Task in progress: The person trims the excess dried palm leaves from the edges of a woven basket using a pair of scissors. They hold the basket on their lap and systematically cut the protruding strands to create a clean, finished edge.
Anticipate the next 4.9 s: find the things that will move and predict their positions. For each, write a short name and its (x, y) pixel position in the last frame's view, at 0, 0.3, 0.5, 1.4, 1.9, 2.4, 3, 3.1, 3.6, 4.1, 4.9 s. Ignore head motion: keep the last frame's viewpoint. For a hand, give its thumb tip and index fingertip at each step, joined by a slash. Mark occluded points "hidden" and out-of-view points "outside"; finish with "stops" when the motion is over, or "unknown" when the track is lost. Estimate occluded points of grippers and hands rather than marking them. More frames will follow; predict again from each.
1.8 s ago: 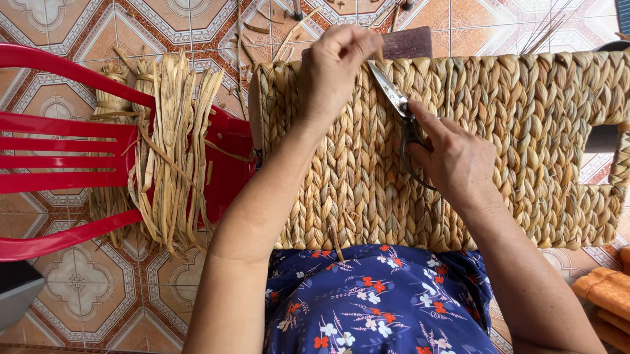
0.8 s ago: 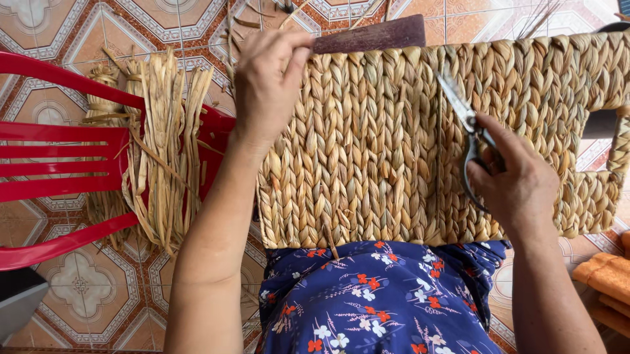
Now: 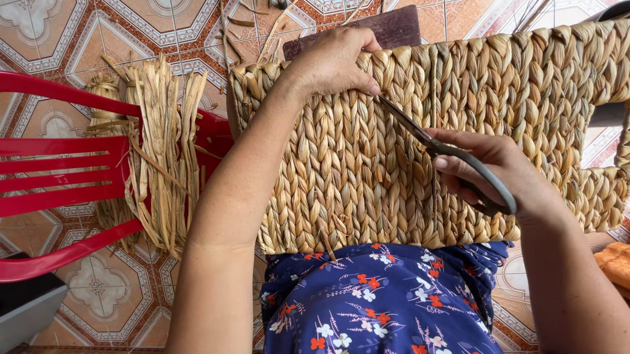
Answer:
dark-handled metal scissors: (437, 149) (430, 168) (462, 178) (455, 187) (452, 185) (456, 218) (455, 218) (455, 218) (456, 215) (459, 216) (465, 209)
left hand: (379, 94)/(376, 60) (376, 101)/(382, 68) (381, 99)/(382, 79) (401, 118)/(399, 116) (397, 113)/(397, 114) (399, 153)/(396, 144) (398, 112)/(398, 115) (398, 111)/(397, 116) (393, 110)/(396, 107) (395, 145)/(391, 136) (386, 122)/(389, 114)
right hand: (437, 162)/(425, 132) (425, 188)/(422, 150) (457, 200)/(457, 158) (461, 224)/(463, 174) (458, 222)/(460, 173) (455, 250)/(456, 201) (457, 244)/(454, 200) (457, 245)/(453, 200) (458, 241)/(451, 197) (460, 240)/(450, 198) (460, 241)/(469, 188)

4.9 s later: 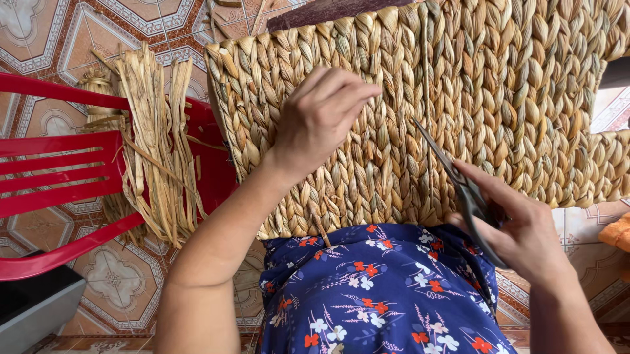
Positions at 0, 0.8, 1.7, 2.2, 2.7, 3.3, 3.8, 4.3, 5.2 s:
dark-handled metal scissors: (461, 187) (439, 163) (449, 161) (442, 159) (431, 158) (427, 171) (408, 167) (470, 174) (439, 191)
flat woven palm-leaf basket panel: (429, 114) (426, 111) (427, 109) (429, 112) (427, 113) (426, 111) (424, 108) (421, 103) (427, 107)
left hand: (372, 101)/(374, 92) (384, 95)/(380, 93) (386, 84)/(387, 77) (398, 102)/(389, 89) (404, 86)/(394, 82) (356, 122)/(352, 110) (363, 116)/(348, 113) (333, 117)/(336, 109) (379, 159)/(372, 153)
right hand: (456, 221)/(464, 165) (444, 203)/(441, 150) (450, 199)/(452, 147) (444, 196)/(444, 146) (434, 193)/(433, 145) (441, 211)/(432, 163) (420, 203)/(408, 154) (479, 205)/(478, 160) (457, 228)/(438, 178)

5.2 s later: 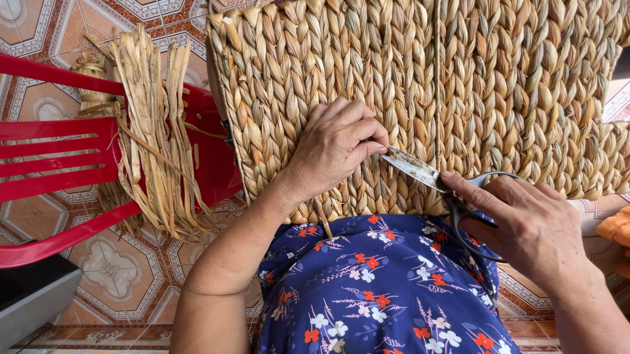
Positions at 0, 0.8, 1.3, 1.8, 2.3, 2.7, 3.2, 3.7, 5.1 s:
dark-handled metal scissors: (445, 187) (470, 184) (444, 175) (467, 170) (425, 158) (573, 173) (601, 145) (536, 156) (481, 198)
flat woven palm-leaf basket panel: (437, 100) (438, 97) (436, 99) (433, 97) (434, 100) (442, 96) (433, 78) (430, 75) (434, 73)
left hand: (386, 153)/(379, 146) (388, 162)/(392, 152) (391, 135)/(387, 131) (371, 141)/(373, 130) (377, 122)/(369, 120) (233, 74)/(211, 52) (237, 95)/(215, 69) (420, 132)/(433, 135) (417, 170)/(419, 160)
right hand: (462, 225)/(445, 174) (482, 218)/(474, 175) (456, 208)/(443, 163) (473, 206)/(470, 160) (435, 194)/(421, 147) (552, 184)/(572, 153) (570, 173)/(615, 145) (517, 184)/(551, 151) (489, 230)/(491, 184)

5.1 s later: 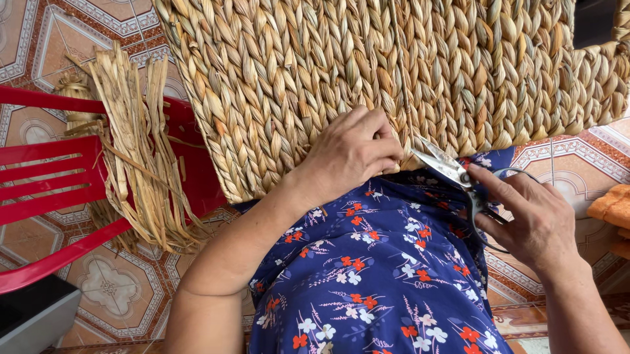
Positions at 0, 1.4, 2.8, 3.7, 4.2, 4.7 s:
dark-handled metal scissors: (467, 182) (446, 188) (477, 203) (414, 132) (396, 101) (394, 74)
flat woven palm-leaf basket panel: (404, 59) (405, 59) (392, 62) (409, 45) (411, 58) (415, 52)
left hand: (396, 162)/(397, 151) (374, 152)/(383, 120) (388, 161)/(383, 120) (307, 114)/(304, 108) (300, 76)/(304, 71) (300, 62)/(294, 60)
right hand: (477, 214)/(474, 167) (452, 206)/(441, 170) (467, 230)/(468, 177) (436, 171)/(416, 123) (416, 141)/(396, 93) (415, 118)/(394, 65)

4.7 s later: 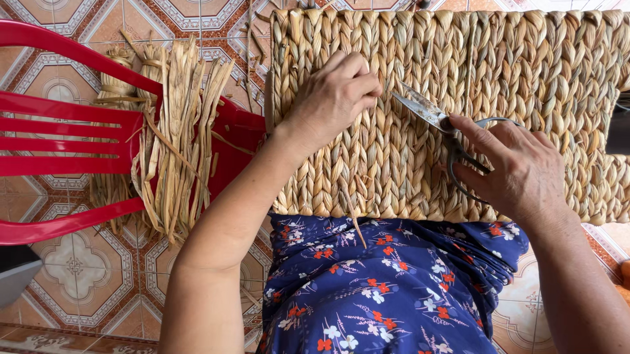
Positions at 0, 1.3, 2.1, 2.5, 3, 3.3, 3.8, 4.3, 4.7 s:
dark-handled metal scissors: (449, 128) (413, 121) (402, 117) (396, 111) (368, 91) (372, 103) (350, 82) (355, 95) (347, 89)
left hand: (372, 96)/(368, 94) (334, 83)/(321, 86) (262, 35)/(261, 28) (320, 63)/(309, 64) (312, 51)/(304, 55) (263, 15)/(262, 20) (299, 45)/(288, 46) (257, 30)/(243, 8) (283, 59)/(277, 51)
right hand: (456, 168)/(452, 120) (424, 159)/(417, 114) (412, 154)/(404, 109) (408, 147)/(397, 101) (383, 127)/(368, 79) (386, 137)/(373, 91) (369, 119)/(354, 71) (363, 134)/(355, 82) (363, 128)/(353, 82)

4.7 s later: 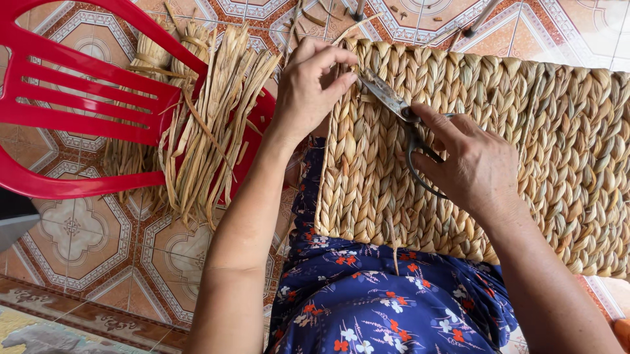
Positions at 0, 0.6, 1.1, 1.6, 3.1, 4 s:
dark-handled metal scissors: (409, 117) (393, 105) (418, 126) (450, 144) (402, 159) (418, 152)
flat woven palm-leaf basket panel: (518, 159) (520, 164) (521, 166) (521, 166) (524, 172) (521, 174)
left hand: (354, 74)/(349, 65) (357, 60)/(343, 60) (337, 66)/(330, 54) (383, 245)/(391, 219) (359, 95)/(350, 83) (378, 99)/(372, 95)
right hand: (415, 157)/(418, 111) (402, 145)/(401, 96) (417, 158)/(423, 118) (441, 165)/(451, 130) (413, 176)/(398, 158) (421, 195)/(425, 146)

